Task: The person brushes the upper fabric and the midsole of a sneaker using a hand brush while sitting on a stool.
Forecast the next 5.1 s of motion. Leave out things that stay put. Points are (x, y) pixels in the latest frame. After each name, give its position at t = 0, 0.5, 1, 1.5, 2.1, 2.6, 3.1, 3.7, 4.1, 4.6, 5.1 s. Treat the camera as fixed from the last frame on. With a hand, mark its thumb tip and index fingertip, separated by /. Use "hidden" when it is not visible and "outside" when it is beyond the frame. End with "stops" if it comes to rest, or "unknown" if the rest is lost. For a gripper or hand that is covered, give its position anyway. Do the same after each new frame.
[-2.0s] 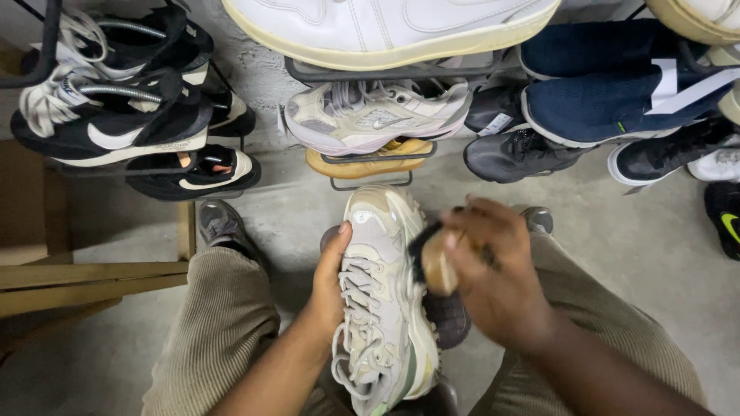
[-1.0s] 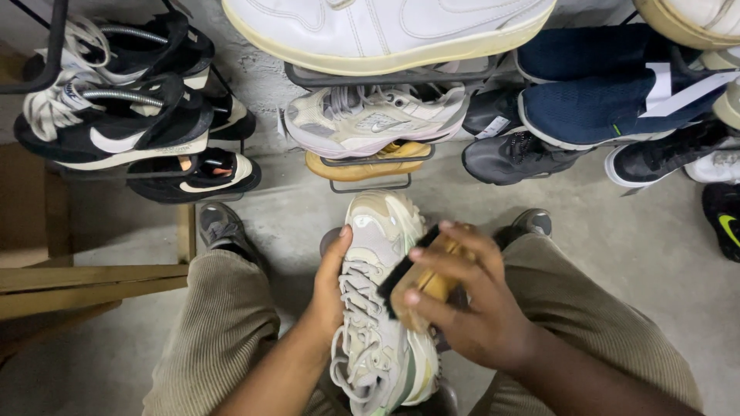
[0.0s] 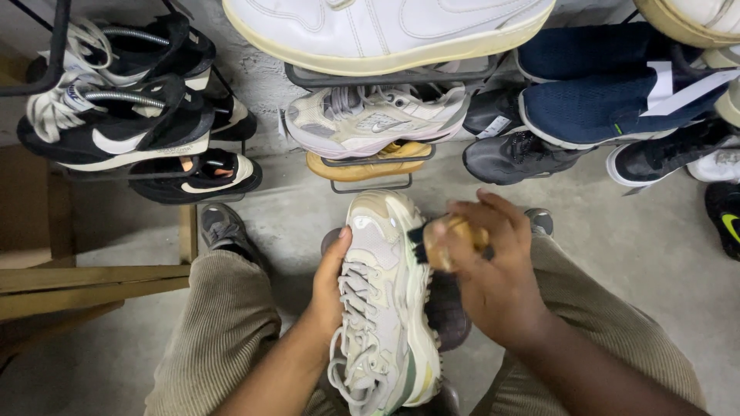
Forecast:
chunky cream and grey sneaker: (385, 300) (378, 298) (381, 298) (387, 296) (384, 299) (375, 298) (380, 300) (376, 299) (369, 296) (373, 297) (379, 298)
wooden brush with black bristles: (446, 242) (419, 273) (440, 249) (457, 220) (442, 242) (420, 288) (448, 232) (438, 238) (412, 298) (438, 235) (420, 282)
left hand: (350, 231)/(402, 226) (341, 226)/(399, 220) (343, 223)/(387, 218) (362, 224)/(384, 225) (351, 230)/(400, 228) (336, 224)/(409, 219) (331, 227)/(391, 211) (323, 221)/(392, 205) (317, 219)/(388, 206) (324, 218)/(388, 198) (337, 222)/(396, 208)
right hand: (448, 246)/(437, 228) (435, 272)/(408, 279) (439, 250)/(439, 247) (456, 237)/(461, 194) (454, 244)/(437, 228) (396, 335)/(403, 322) (448, 251)/(458, 209) (434, 255)/(435, 219) (399, 336)/(402, 319) (435, 255)/(435, 213) (400, 317)/(404, 303)

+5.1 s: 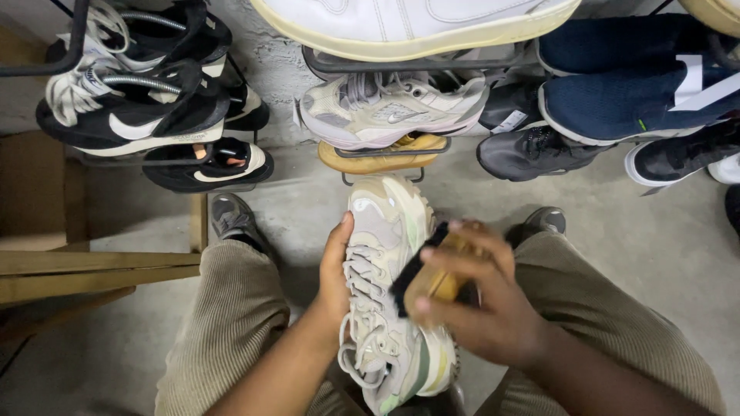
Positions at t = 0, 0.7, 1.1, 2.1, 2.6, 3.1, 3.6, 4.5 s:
wooden brush with black bristles: (432, 277) (435, 285) (468, 228) (452, 252) (457, 255) (442, 261) (414, 306) (416, 269)
left hand: (350, 215)/(408, 202) (360, 221)/(425, 223) (363, 226)/(396, 233) (376, 222)/(390, 225) (368, 216)/(425, 227) (369, 216)/(423, 224) (361, 213)/(436, 233) (360, 213)/(414, 218)
right hand: (410, 312)/(416, 298) (407, 328)/(416, 318) (465, 248)/(475, 202) (435, 282)/(450, 225) (442, 282)/(455, 228) (433, 294)/(446, 247) (403, 344)/(403, 329) (413, 296)/(419, 263)

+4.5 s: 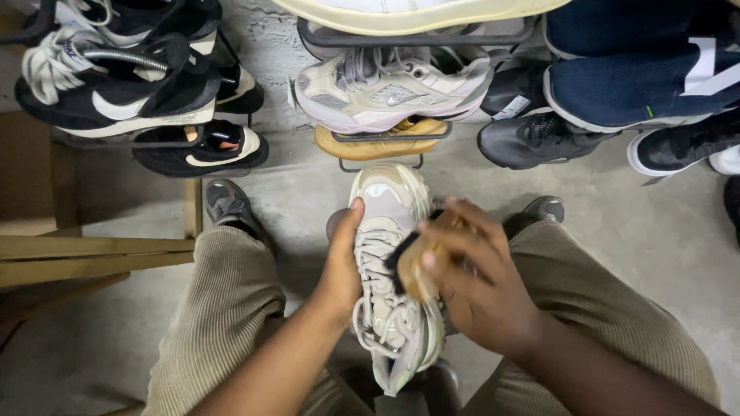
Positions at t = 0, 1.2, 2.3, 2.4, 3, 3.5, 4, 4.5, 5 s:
wooden brush with black bristles: (419, 260) (447, 213) (427, 279) (415, 304) (460, 211) (433, 253) (446, 246) (446, 223) (424, 275)
left hand: (361, 201)/(416, 207) (361, 205)/(402, 214) (366, 209)/(386, 215) (368, 209)/(384, 221) (367, 211)/(382, 221) (373, 213)/(392, 211) (367, 209)/(409, 214) (370, 209)/(405, 217) (365, 205)/(421, 214)
right hand: (414, 287)/(422, 254) (452, 232)/(458, 194) (428, 302)/(426, 258) (404, 343)/(406, 299) (475, 227)/(470, 194) (429, 259)/(426, 254) (424, 239)/(431, 239) (459, 230)/(452, 208) (424, 294)/(427, 249)

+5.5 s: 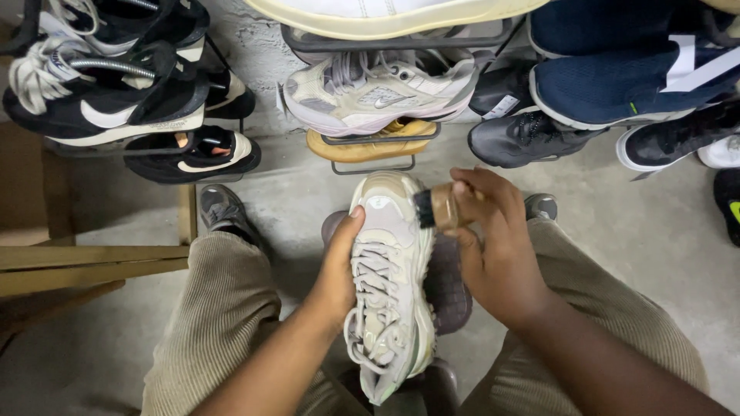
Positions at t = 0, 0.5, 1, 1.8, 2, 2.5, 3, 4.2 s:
chunky cream and grey sneaker: (390, 285) (386, 285) (397, 297) (370, 294) (376, 274) (384, 255) (357, 280) (301, 204)
wooden brush with black bristles: (445, 207) (416, 270) (475, 204) (439, 267) (445, 262) (436, 269) (408, 311) (419, 266)
left hand: (360, 212)/(400, 219) (366, 211)/(396, 216) (390, 217)/(419, 230) (352, 224)/(354, 227) (278, 253)/(274, 258) (230, 328)/(230, 335) (366, 322)/(370, 349) (311, 228)/(300, 209)
right hand: (458, 220)/(456, 185) (407, 294)/(406, 285) (483, 204)/(490, 165) (404, 285)/(400, 199) (414, 261)/(434, 199) (434, 243)/(439, 221) (419, 275)/(403, 256) (404, 297)/(405, 247)

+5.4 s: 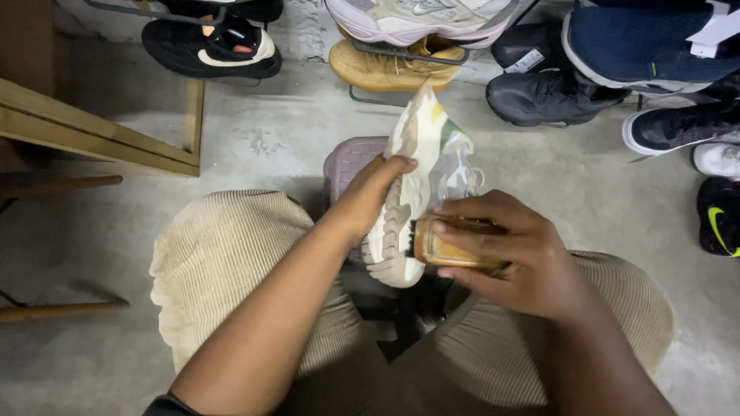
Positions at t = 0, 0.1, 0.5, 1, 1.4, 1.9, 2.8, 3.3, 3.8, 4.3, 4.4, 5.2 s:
chunky cream and grey sneaker: (419, 185) (422, 185) (419, 173) (409, 156) (408, 151) (408, 154) (405, 167) (405, 170) (399, 173) (401, 170) (405, 170) (424, 174)
wooden brush with black bristles: (453, 244) (455, 225) (464, 236) (468, 225) (469, 209) (472, 213) (483, 232) (489, 221) (492, 225) (485, 227) (487, 222) (487, 216)
left hand: (411, 161)/(428, 170) (418, 167)/(427, 164) (411, 161)/(404, 142) (406, 161)/(386, 141) (411, 163)/(389, 138) (405, 158)/(389, 142) (389, 151)/(385, 140) (383, 152)/(391, 150) (377, 153)/(389, 148) (378, 152)/(396, 162) (384, 151)/(394, 152) (412, 166)/(406, 145)
right hand: (444, 271)/(438, 234) (440, 252)/(445, 208) (446, 267)/(449, 229) (448, 249)/(456, 203) (459, 223)/(463, 177) (461, 229)/(467, 182) (470, 257)/(465, 213) (474, 241)/(474, 199) (477, 244)/(479, 204) (471, 247)/(471, 209) (473, 238)/(476, 196) (471, 235)/(474, 191)

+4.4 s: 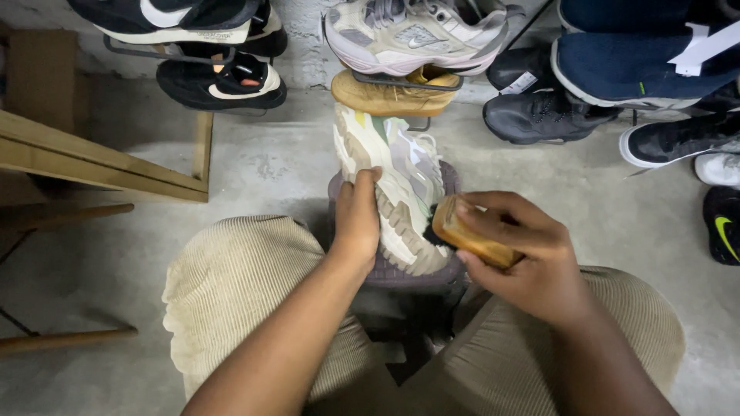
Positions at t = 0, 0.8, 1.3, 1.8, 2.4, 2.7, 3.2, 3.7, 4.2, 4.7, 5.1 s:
chunky cream and grey sneaker: (395, 188) (413, 191) (409, 193) (410, 192) (411, 193) (411, 194) (401, 197) (397, 197) (410, 197) stops
wooden brush with black bristles: (472, 235) (471, 229) (470, 237) (476, 241) (475, 254) (475, 254) (473, 254) (471, 252) (471, 252) (469, 276) (463, 258)
left hand: (373, 171)/(384, 171) (400, 184)/(396, 165) (389, 178)/(394, 176) (390, 178)/(395, 174) (393, 181)/(396, 175) (393, 180)/(394, 175) (379, 173)/(407, 178) (380, 175)/(405, 182) (391, 181)/(398, 179) (388, 178)/(416, 181) (389, 180)/(413, 184)
right hand: (460, 251)/(459, 211) (458, 248)/(457, 206) (460, 254)/(454, 215) (467, 259)/(455, 222) (468, 279)/(454, 242) (468, 276)/(453, 239) (465, 279)/(451, 240) (458, 275)/(449, 241) (458, 279)/(450, 234) (462, 299)/(453, 278) (452, 281)/(444, 247)

